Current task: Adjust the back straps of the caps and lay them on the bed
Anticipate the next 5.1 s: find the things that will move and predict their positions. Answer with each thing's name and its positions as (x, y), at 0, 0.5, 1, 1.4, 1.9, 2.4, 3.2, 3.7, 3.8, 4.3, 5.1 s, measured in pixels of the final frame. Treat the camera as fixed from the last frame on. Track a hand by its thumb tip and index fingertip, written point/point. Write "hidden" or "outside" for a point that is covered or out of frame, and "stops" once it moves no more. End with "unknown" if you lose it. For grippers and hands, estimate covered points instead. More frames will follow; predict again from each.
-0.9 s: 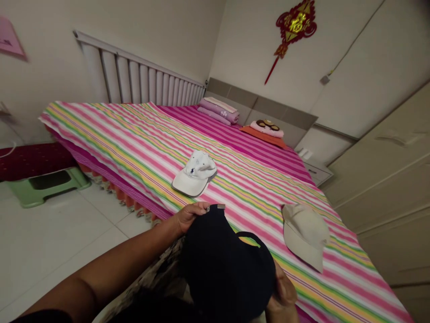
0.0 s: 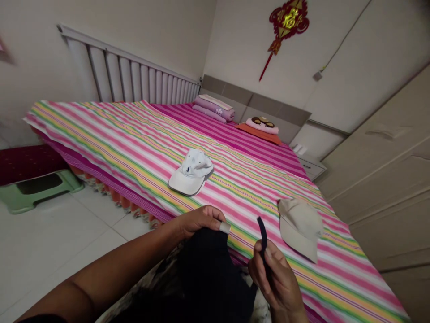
left hand: (222, 227)/(225, 226) (224, 230)/(227, 230) (226, 231)/(228, 231) (227, 233)/(228, 232) (227, 235)/(229, 233) (228, 235)/(229, 233) (230, 234)/(230, 234) (233, 230)/(233, 231) (234, 230)/(234, 229) (232, 231)/(231, 226) (225, 225)/(219, 228)
right hand: (264, 246)/(255, 247) (249, 239)/(249, 250) (241, 237)/(236, 239) (239, 236)/(237, 243) (238, 235)/(240, 245) (239, 237)/(238, 245) (240, 236)/(239, 243) (238, 231)/(242, 239) (239, 229)/(241, 238) (238, 235)/(243, 237) (231, 243)/(234, 242)

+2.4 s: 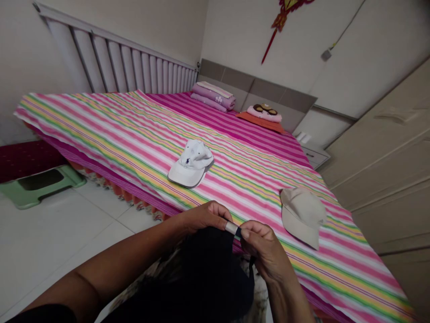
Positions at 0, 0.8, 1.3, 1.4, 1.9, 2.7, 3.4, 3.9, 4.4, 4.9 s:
navy cap: (216, 273) (217, 274) (218, 273) (218, 273) (219, 273) (219, 271) (219, 261) (236, 285) (235, 285) (227, 283)
left hand: (230, 227)/(231, 225) (232, 226)/(232, 226) (235, 222)/(235, 222) (236, 222)/(236, 220) (234, 223)/(232, 218) (227, 217)/(221, 220) (221, 206)/(217, 210) (229, 221)/(226, 225) (227, 223)/(225, 227) (231, 233)/(228, 232)
right hand: (242, 229)/(241, 236) (242, 228)/(241, 235) (240, 223)/(244, 231) (241, 221)/(243, 230) (240, 227)/(246, 229) (233, 234)/(236, 234) (263, 265)/(246, 257) (261, 246)/(247, 257) (254, 275)/(229, 273) (234, 243)/(233, 229)

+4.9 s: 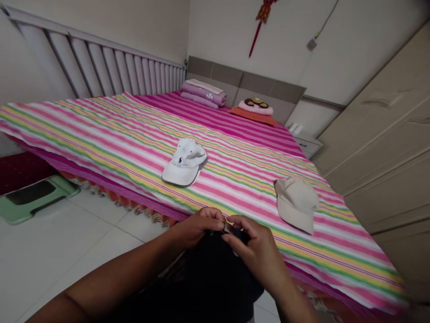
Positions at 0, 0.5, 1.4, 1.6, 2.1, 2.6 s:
left hand: (224, 226)/(222, 226) (218, 228)/(215, 227) (230, 226)/(224, 236) (229, 228)/(220, 235) (229, 219)/(225, 227) (234, 229)/(222, 229)
right hand: (227, 235)/(225, 222) (226, 236)/(227, 236) (251, 228)/(251, 246) (255, 228)/(249, 248) (254, 232)/(247, 252) (253, 235)/(243, 249)

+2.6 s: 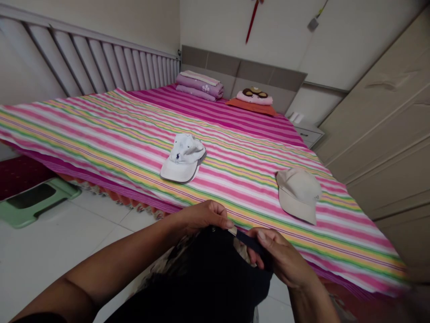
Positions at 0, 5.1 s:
navy cap: (228, 274) (268, 175)
left hand: (234, 225)/(222, 225) (252, 187)/(254, 182)

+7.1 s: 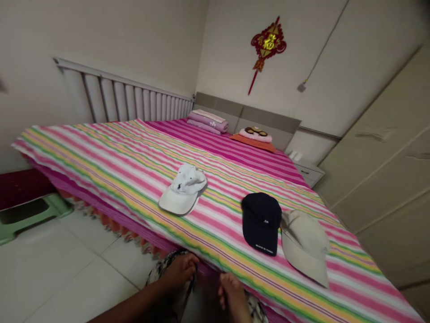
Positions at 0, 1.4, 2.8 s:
white cap with dark logo: (183, 188) (195, 182) (208, 289)
left hand: (194, 270)/(198, 265) (179, 207)/(180, 195) (191, 235)/(208, 236)
right hand: (222, 271)/(223, 283) (218, 228)/(209, 227) (236, 276)/(234, 261)

